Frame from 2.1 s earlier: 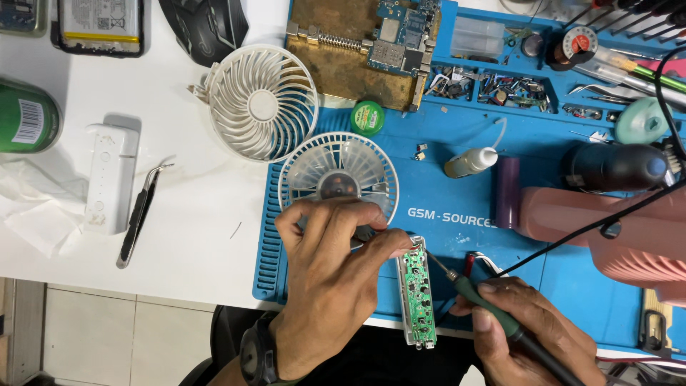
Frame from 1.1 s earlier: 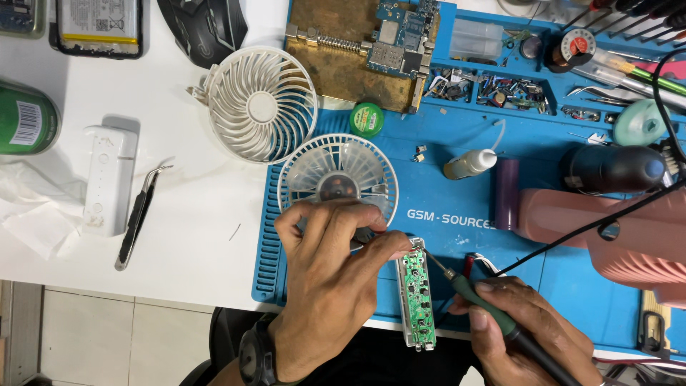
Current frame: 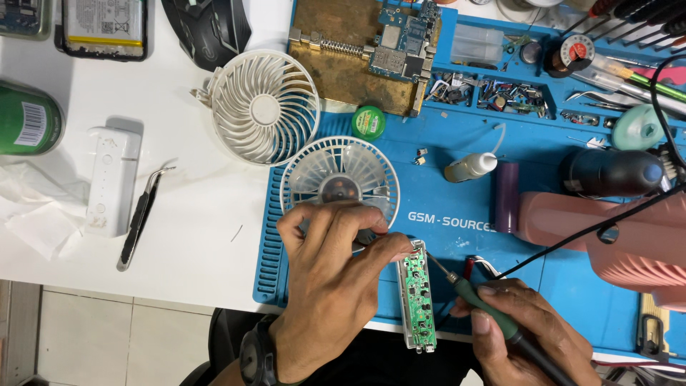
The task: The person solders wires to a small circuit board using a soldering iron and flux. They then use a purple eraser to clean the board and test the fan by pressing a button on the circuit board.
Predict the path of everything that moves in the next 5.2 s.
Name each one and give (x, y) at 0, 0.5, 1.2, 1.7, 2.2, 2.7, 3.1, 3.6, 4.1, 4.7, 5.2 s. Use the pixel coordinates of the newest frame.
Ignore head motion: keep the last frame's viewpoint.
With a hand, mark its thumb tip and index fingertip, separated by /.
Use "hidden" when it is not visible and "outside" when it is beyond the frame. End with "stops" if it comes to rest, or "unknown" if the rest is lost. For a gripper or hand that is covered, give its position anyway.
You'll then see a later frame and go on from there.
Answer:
green-handled soldering iron: (498, 321) (499, 320) (501, 320) (520, 335) (533, 343) (533, 343) (534, 343) (532, 339) (528, 334) (535, 339) (535, 344)
small metal USB connector: (419, 161) (419, 161) (419, 161) (419, 161) hidden hidden hidden hidden hidden hidden (461, 316)
left hand: (402, 239)/(408, 251) (402, 240)/(407, 249) (401, 239)/(406, 250) (399, 272)/(402, 248) (401, 135)/(401, 156) (414, 139)/(403, 159) (437, 188)/(425, 186) (409, 190)/(388, 229) (395, 213)/(402, 213) (436, 213)/(416, 223) (448, 303)/(458, 307)
right hand: (477, 312)/(485, 291) (477, 311)/(484, 290) (481, 312)/(486, 292) (502, 323)/(503, 303) (512, 323)/(513, 300) (515, 326)/(519, 303) (518, 326)/(523, 304) (520, 330)/(523, 308) (522, 329)/(521, 301) (521, 333)/(521, 305) (524, 332)/(528, 310)

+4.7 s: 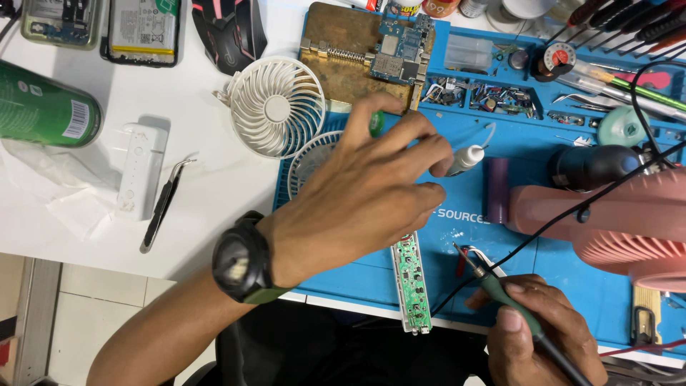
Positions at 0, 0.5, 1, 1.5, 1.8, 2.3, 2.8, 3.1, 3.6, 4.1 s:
green-handled soldering iron: (522, 316) (523, 321) (519, 317) (519, 317) (518, 318) (519, 318) (523, 321) (524, 316) (554, 348) (556, 306)
small metal USB connector: hidden (441, 267) hidden hidden hidden hidden hidden (414, 193) (414, 193) hidden
small metal USB connector: (417, 153) (417, 153) (417, 153) (417, 153) (417, 153) hidden hidden hidden (456, 331) (472, 279)
left hand: (430, 200)/(411, 207) (432, 263)/(440, 264) (396, 238)/(377, 253) (401, 226)/(377, 250) (409, 251)/(403, 254) (396, 171)/(398, 194) (410, 142)/(418, 162) (430, 249)/(459, 271) (450, 347)/(458, 340) (416, 211)/(400, 200)
right hand: (509, 310)/(510, 287) (512, 310)/(516, 290) (507, 309)/(508, 287) (506, 309)/(510, 287) (505, 307)/(510, 289) (507, 307)/(509, 289) (510, 309)/(513, 289) (519, 341)/(527, 310) (472, 355)/(522, 364) (481, 298)/(540, 313)

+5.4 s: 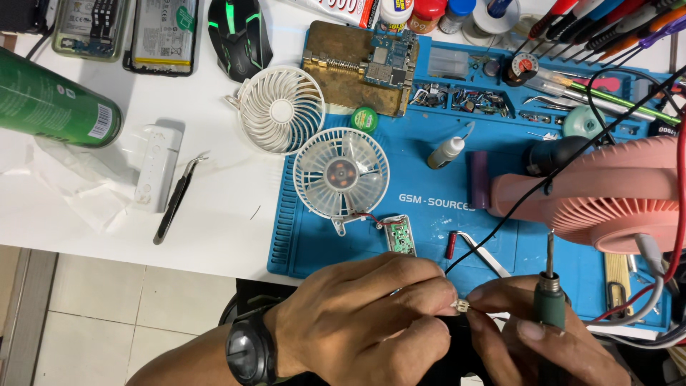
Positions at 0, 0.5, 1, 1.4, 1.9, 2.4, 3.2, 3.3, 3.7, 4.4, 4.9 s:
green-handled soldering iron: (549, 306) (552, 295) (565, 297) (570, 308) (547, 318) (535, 305) (560, 287) (562, 284) (571, 294) (474, 313) (458, 276)
green circuit board in white fan handle: (401, 241) (401, 241) (401, 241) (401, 241) (401, 241) (401, 241) (401, 241) (401, 241) (401, 241) (383, 269) (369, 234)
small metal USB connector: (453, 305) (461, 304) (463, 302) (466, 306) (461, 302) (451, 304) hidden hidden hidden (407, 162) (407, 162)
small metal USB connector: (462, 306) (470, 305) (475, 302) (475, 306) (467, 303) (456, 305) hidden hidden hidden (413, 162) (413, 162)
left hand: (419, 335)/(425, 334) (423, 317)/(437, 315) (438, 312)/(452, 304) (454, 293)/(435, 267) (455, 299)/(441, 273) (447, 308)/(451, 278) (392, 180)/(403, 187) (389, 175)/(405, 180) (411, 190)/(408, 174) (370, 232)/(361, 228) (370, 225)/(366, 220)
right hand: (481, 332)/(511, 308) (485, 314)/(540, 314) (498, 323)/(530, 306) (518, 335)/(497, 314) (477, 345)/(504, 317) (472, 326)/(507, 317) (499, 296)/(533, 285) (502, 295)/(535, 287) (519, 308)/(540, 293) (431, 296)/(439, 270) (421, 259)/(429, 248)

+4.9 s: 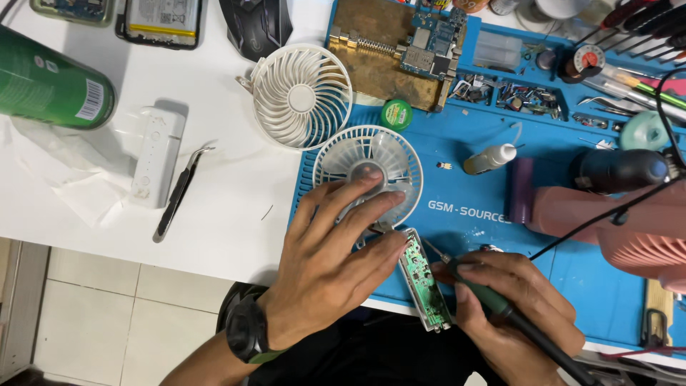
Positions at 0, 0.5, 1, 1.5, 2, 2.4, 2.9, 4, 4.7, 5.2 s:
green-handled soldering iron: (498, 306) (487, 302) (484, 305) (484, 306) (483, 308) (486, 307) (518, 296) (491, 303) (488, 308) (487, 309)
left hand: (404, 243)/(400, 238) (398, 233)/(397, 235) stops
right hand: (456, 282)/(464, 269) (449, 290)/(447, 274) (447, 286)/(444, 274) (447, 293)/(444, 280) (447, 292)/(441, 284) (452, 288)/(447, 278) (495, 283)/(499, 275) (455, 290)/(458, 276) (453, 292)/(448, 287) (454, 288)/(449, 288)

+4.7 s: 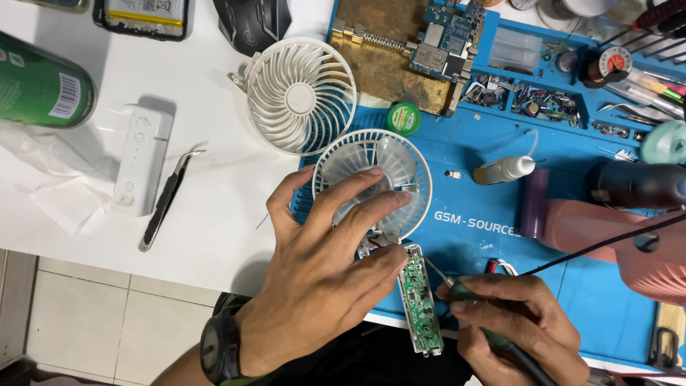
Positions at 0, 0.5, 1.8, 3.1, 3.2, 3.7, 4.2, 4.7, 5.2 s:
green-handled soldering iron: (496, 332) (496, 334) (490, 332) (509, 319) (510, 320) (510, 318) (513, 317) (508, 309) (510, 307)
right hand: (459, 314)/(455, 308) (461, 309)/(456, 309) (451, 313)/(453, 300) (480, 307)/(482, 290) (481, 308)/(485, 290) (480, 305)/(486, 288) (483, 306)/(484, 288) (488, 304)/(492, 282) (495, 304)/(496, 282)

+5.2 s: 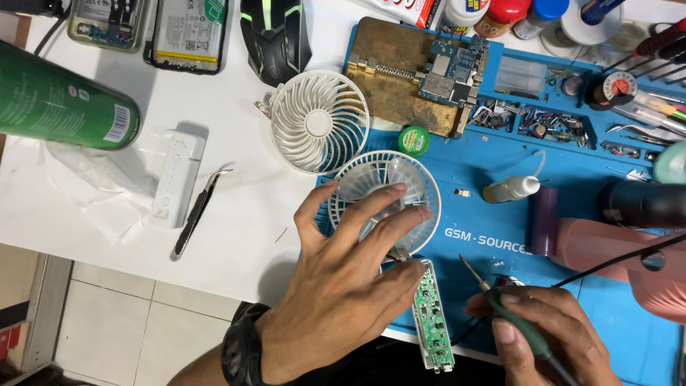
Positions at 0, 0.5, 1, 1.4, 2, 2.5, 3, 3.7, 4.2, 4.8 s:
green-handled soldering iron: (520, 324) (523, 328) (524, 330) (503, 353) (506, 359) (543, 375) (535, 357) (478, 360) (494, 326) (472, 302)
green circuit board in white fan handle: (431, 316) (431, 315) (433, 322) (437, 333) (452, 317) (487, 320) (469, 311) (447, 327) (442, 333) (437, 332)
left hand: (424, 272)/(413, 278) (420, 270)/(428, 268) (416, 265)/(421, 274) (423, 267)/(414, 286) (392, 265)/(404, 290) (431, 269)/(433, 296) (381, 251)/(428, 284) (434, 274)/(427, 289) (421, 278)/(420, 276) (416, 273)/(417, 283)
right hand: (505, 321)/(506, 299) (501, 320)/(504, 301) (500, 323)/(506, 304) (391, 384)/(463, 355) (448, 341)/(487, 334) (486, 336)/(516, 353) (477, 342)/(506, 333) (426, 331)/(461, 330) (448, 308)/(470, 305) (439, 283)/(450, 282)

